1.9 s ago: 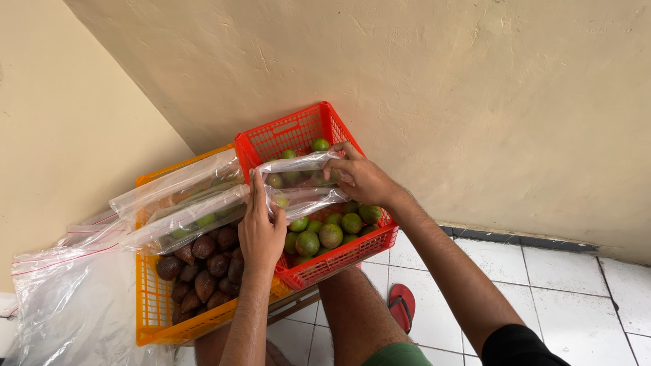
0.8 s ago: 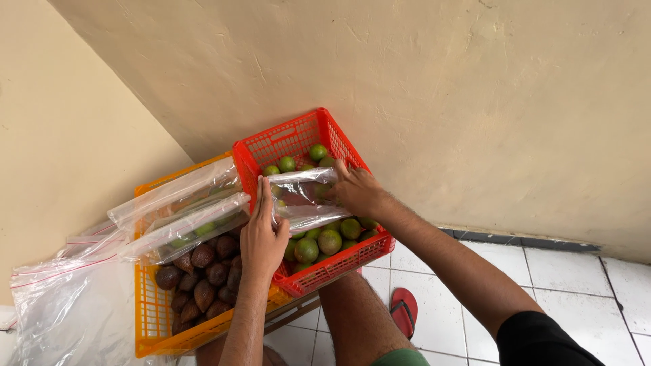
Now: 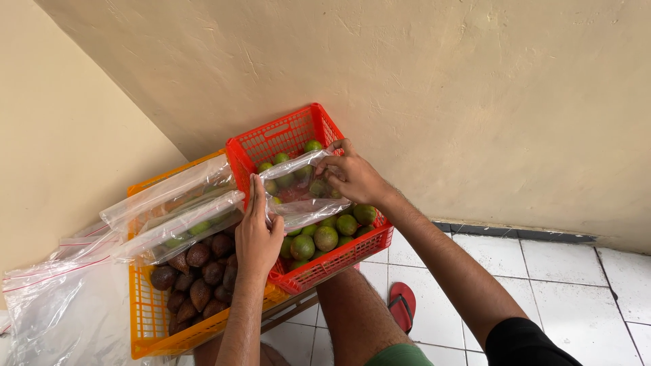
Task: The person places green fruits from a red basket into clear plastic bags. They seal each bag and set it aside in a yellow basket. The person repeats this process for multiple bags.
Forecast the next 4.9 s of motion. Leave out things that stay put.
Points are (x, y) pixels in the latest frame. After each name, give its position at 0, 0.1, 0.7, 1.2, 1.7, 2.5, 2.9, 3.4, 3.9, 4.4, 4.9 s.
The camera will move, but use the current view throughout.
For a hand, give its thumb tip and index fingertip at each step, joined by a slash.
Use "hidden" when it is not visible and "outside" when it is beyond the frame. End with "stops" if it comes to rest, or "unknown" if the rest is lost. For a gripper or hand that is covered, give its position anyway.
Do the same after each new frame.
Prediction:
clear plastic zip bag: (299, 190) (299, 190) (299, 191) (300, 190) (294, 186) (293, 183) (295, 183) (295, 184) (295, 186) (297, 184) (293, 176)
left hand: (270, 218)/(255, 175) (269, 218)/(255, 176) (270, 217)/(254, 176) (270, 217)/(254, 177) (269, 211)/(244, 176) (269, 205)/(237, 175) (270, 206)/(238, 174) (270, 207)/(238, 175) (271, 208)/(242, 175) (272, 208)/(244, 174) (269, 207)/(238, 176)
right hand: (327, 178)/(319, 173) (328, 177)/(319, 174) (329, 176)/(319, 172) (329, 176)/(319, 172) (328, 165)/(321, 158) (337, 157)/(327, 146) (344, 162)/(329, 144) (355, 171)/(335, 137) (351, 200)/(328, 145) (347, 192)/(332, 140) (346, 173)/(343, 136)

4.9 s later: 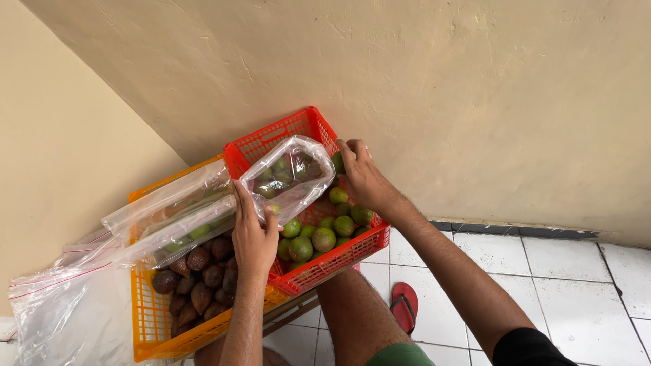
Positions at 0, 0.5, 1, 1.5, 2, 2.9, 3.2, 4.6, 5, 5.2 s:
clear plastic zip bag: (288, 180) (292, 188) (293, 194) (299, 203) stops
round green citrus fruit: (339, 162) (337, 152) (296, 187) (305, 201) hidden hidden hidden hidden hidden hidden
left hand: (265, 210)/(234, 181) (268, 212)/(240, 180) (270, 216)/(249, 180) (277, 221)/(262, 181) (278, 223)/(263, 182) stops
right hand: (341, 175)/(337, 139) (334, 166)/(336, 137) (303, 203)/(297, 181) (317, 215)/(305, 200) (320, 214)/(308, 204) (314, 211)/(306, 195) (319, 212)/(306, 198) (317, 207)/(299, 192) stops

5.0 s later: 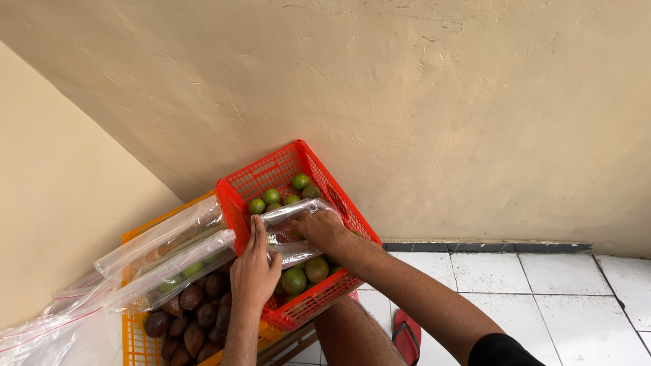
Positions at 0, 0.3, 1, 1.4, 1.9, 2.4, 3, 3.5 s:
right hand: (309, 234)/(294, 222) (313, 235)/(293, 222) (307, 232)/(295, 226) (306, 237)/(296, 227) (303, 240)/(294, 225) (304, 240)/(293, 225) (303, 241)/(294, 221) (296, 244)/(290, 219)

